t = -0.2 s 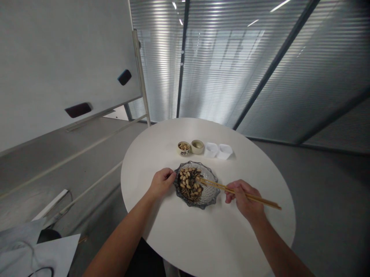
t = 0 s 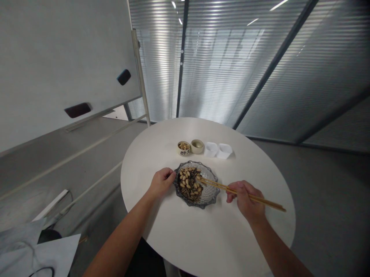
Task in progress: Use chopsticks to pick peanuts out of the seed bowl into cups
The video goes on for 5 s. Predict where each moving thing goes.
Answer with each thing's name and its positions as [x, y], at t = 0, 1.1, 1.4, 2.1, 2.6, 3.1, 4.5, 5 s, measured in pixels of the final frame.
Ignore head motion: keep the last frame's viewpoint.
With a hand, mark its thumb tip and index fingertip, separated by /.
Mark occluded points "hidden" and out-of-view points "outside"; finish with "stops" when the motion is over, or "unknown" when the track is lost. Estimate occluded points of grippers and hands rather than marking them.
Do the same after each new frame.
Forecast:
pair of wooden chopsticks: [240, 194] [221, 149] [228, 150] [239, 182] [238, 185] [244, 165] [237, 185] [232, 185]
peanut in shell: [199, 178] [197, 145] hidden hidden hidden hidden hidden hidden
right hand: [237, 182]/[230, 190] [218, 140]/[216, 147] [225, 141]/[221, 147] [232, 174]/[228, 181] [231, 176]/[227, 186] [240, 156]/[231, 160] [229, 176]/[224, 185] [225, 178]/[220, 185]

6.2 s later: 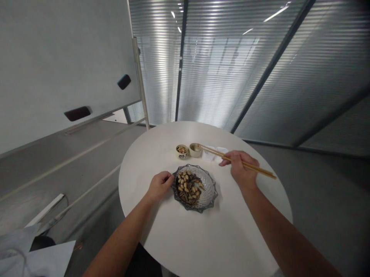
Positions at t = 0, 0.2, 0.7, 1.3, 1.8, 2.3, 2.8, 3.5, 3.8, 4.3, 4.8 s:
pair of wooden chopsticks: [236, 161] [225, 152] [219, 151] [226, 186] [226, 189] [227, 189] [226, 190] [226, 154] [220, 153] [230, 177] [221, 189]
right hand: [232, 151]/[224, 156] [221, 144]/[217, 151] [214, 144]/[211, 150] [221, 178]/[217, 184] [223, 180]/[217, 186] [220, 180]/[216, 186] [221, 181]/[216, 188] [225, 144]/[220, 151] [216, 145]/[214, 151] [225, 169]/[221, 174] [214, 183]/[213, 191]

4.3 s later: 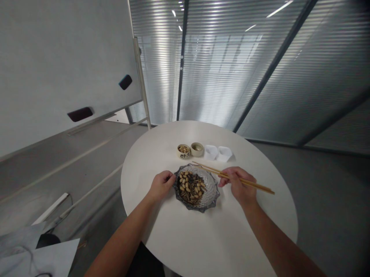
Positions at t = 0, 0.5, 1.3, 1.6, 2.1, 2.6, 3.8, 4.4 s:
pair of wooden chopsticks: [233, 177] [224, 189] [232, 192] [236, 165] [225, 152] [234, 186] [222, 187] [219, 188]
peanut in shell: hidden hidden [193, 171] [201, 148] [199, 149] hidden hidden hidden
right hand: [228, 168]/[223, 174] [216, 182]/[215, 191] [226, 182]/[220, 187] [235, 156]/[227, 161] [222, 143]/[219, 149] [224, 177]/[220, 182] [214, 181]/[212, 188] [210, 182]/[210, 188]

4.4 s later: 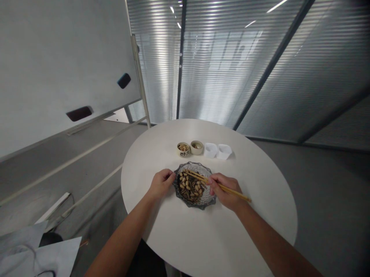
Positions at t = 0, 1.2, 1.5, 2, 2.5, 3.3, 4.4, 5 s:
pair of wooden chopsticks: [219, 185] [221, 151] [225, 152] [225, 184] [218, 189] [219, 181] stops
peanut in shell: [187, 172] [198, 146] hidden hidden hidden hidden hidden hidden
right hand: [209, 180]/[209, 185] [214, 142]/[213, 150] [218, 145]/[218, 151] [215, 178]/[214, 185] [209, 185]/[206, 187] [210, 175]/[208, 178] stops

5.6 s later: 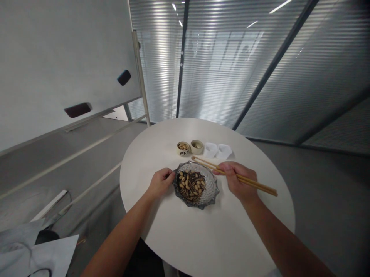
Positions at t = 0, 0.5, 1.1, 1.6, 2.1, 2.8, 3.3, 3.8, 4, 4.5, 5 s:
pair of wooden chopsticks: [234, 175] [221, 146] [234, 173] [217, 179] [216, 179] [224, 184] [228, 151] [228, 147] [234, 154] [222, 177] [223, 179]
peanut in shell: [193, 158] [199, 146] hidden hidden hidden hidden hidden hidden hidden hidden hidden
peanut in shell: hidden hidden hidden hidden [181, 172] [183, 169] [198, 145] hidden hidden hidden hidden
right hand: [224, 165]/[219, 169] [213, 138]/[212, 145] [226, 162]/[218, 168] [212, 171]/[207, 176] [209, 172]/[206, 177] [216, 176]/[210, 180] [223, 142]/[220, 147] [222, 138]/[220, 144] [226, 144]/[222, 151] [216, 168]/[213, 174] [216, 169]/[213, 176]

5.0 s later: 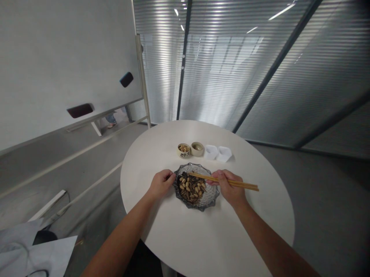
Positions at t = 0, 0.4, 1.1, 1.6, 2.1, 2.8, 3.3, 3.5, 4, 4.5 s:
pair of wooden chopsticks: [224, 181] [225, 181] [229, 182] [225, 184] [219, 182] [228, 181] [228, 181] [228, 181] [237, 174] [224, 152]
peanut in shell: hidden hidden hidden hidden hidden hidden hidden [194, 175] [197, 158] [198, 147]
right hand: [217, 171]/[213, 178] [216, 173]/[216, 178] [219, 173]/[219, 180] [214, 176]/[214, 181] [210, 176]/[211, 181] [218, 173]/[217, 180] [218, 175]/[219, 181] [217, 174]/[219, 182] [227, 164]/[224, 168] [217, 145]/[217, 149]

